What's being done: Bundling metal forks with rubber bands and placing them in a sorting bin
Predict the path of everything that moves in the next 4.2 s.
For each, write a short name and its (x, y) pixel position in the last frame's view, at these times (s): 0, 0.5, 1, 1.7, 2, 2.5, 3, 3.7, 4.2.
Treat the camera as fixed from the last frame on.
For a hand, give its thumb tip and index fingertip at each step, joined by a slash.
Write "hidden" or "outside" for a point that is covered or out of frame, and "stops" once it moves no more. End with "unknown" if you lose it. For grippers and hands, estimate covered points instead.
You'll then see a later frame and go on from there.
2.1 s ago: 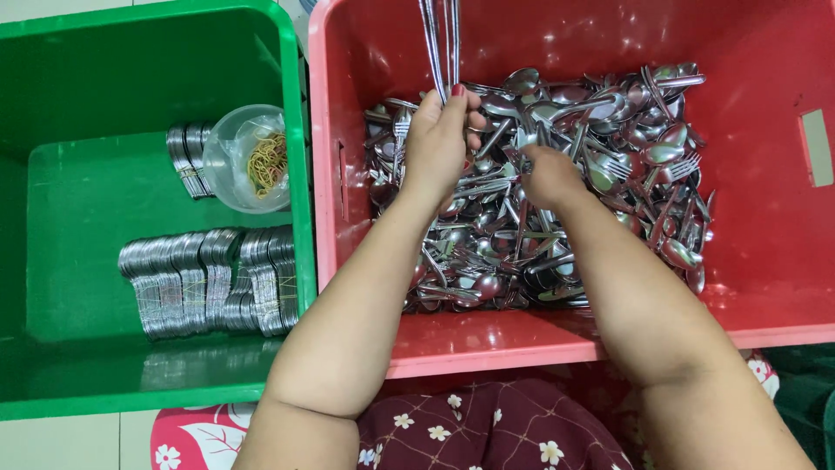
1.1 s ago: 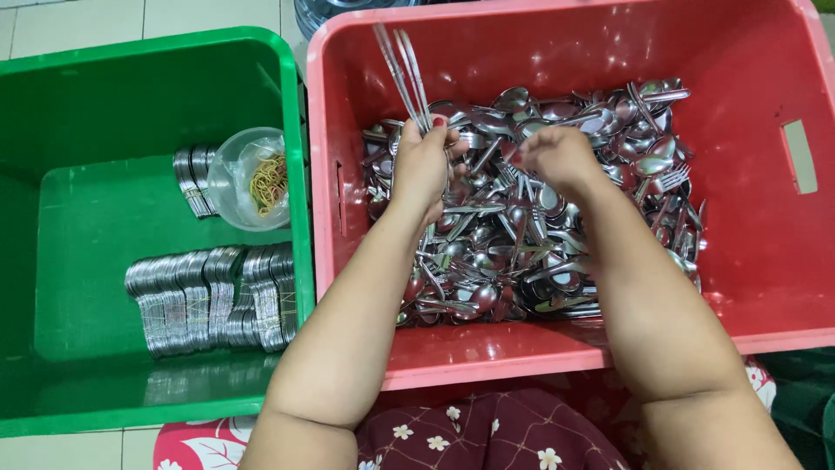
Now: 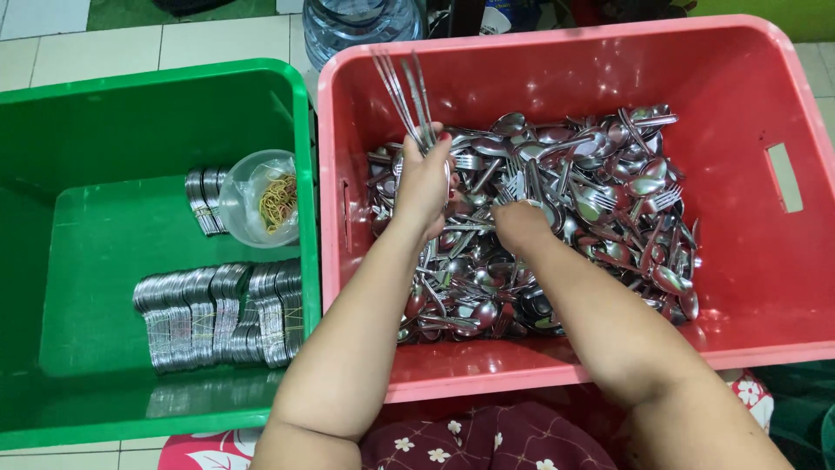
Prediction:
bunch of metal forks: (423, 128) (440, 132) (497, 162) (454, 149) (445, 151) (443, 147) (434, 133) (436, 144) (446, 150)
left hand: (443, 136)/(438, 131) (456, 147)/(457, 146) (507, 187)/(505, 185) (475, 166)/(469, 170) (467, 164)/(463, 167) (464, 154)/(460, 164) (447, 142)/(449, 143) (449, 156)/(449, 151) (471, 160)/(460, 159)
right hand: (504, 224)/(500, 220) (549, 117)/(541, 126) (532, 128)/(531, 114) (523, 229)/(521, 231) (566, 212)/(576, 215) (474, 192)/(469, 189) (465, 212)/(467, 219) (515, 252)/(510, 249) (481, 200)/(462, 177)

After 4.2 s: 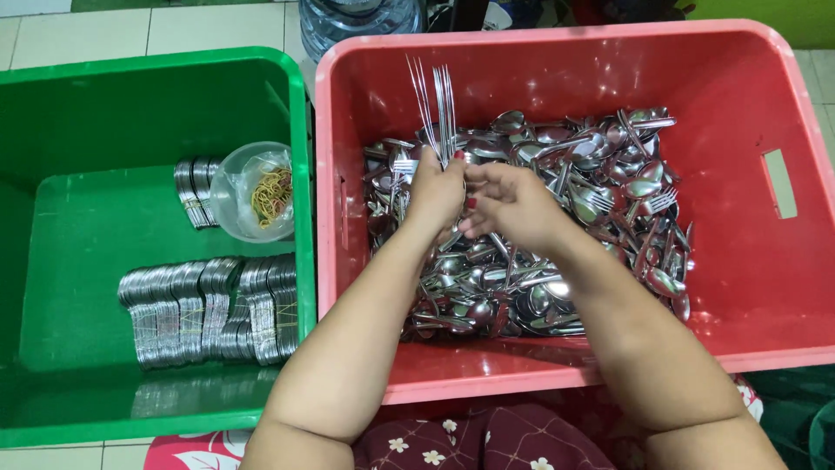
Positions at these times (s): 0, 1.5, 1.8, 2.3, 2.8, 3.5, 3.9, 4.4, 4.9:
bunch of metal forks: (444, 146) (480, 157) (475, 148) (448, 141) (430, 149) (432, 140) (429, 142) (434, 145) (424, 147)
metal fork: hidden (524, 134) (501, 133) hidden hidden hidden hidden hidden hidden
left hand: (469, 156)/(457, 156) (490, 176)/(495, 169) (490, 171)/(486, 163) (482, 162)/(463, 139) (457, 161)/(438, 147) (448, 142)/(443, 139) (446, 144)/(439, 142) (456, 147)/(449, 147) (446, 143)/(435, 144)
right hand: (479, 198)/(460, 174) (525, 124)/(502, 114) (511, 120)/(505, 115) (498, 222)/(495, 193) (523, 141)/(515, 133) (456, 188)/(465, 200) (522, 159)/(520, 148) (504, 210)/(492, 208) (524, 170)/(512, 154)

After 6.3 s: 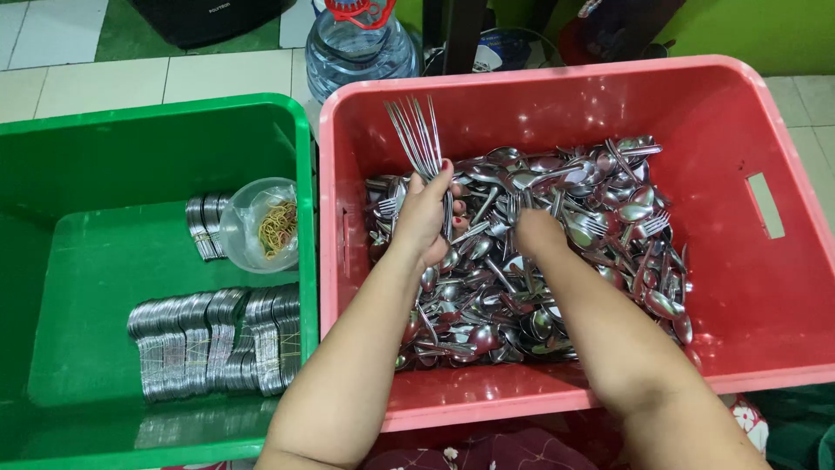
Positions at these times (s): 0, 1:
bunch of metal forks: (431, 167) (467, 185)
left hand: (446, 160)/(439, 171) (481, 193)/(473, 195)
right hand: (524, 239)/(526, 232) (492, 183)/(495, 167)

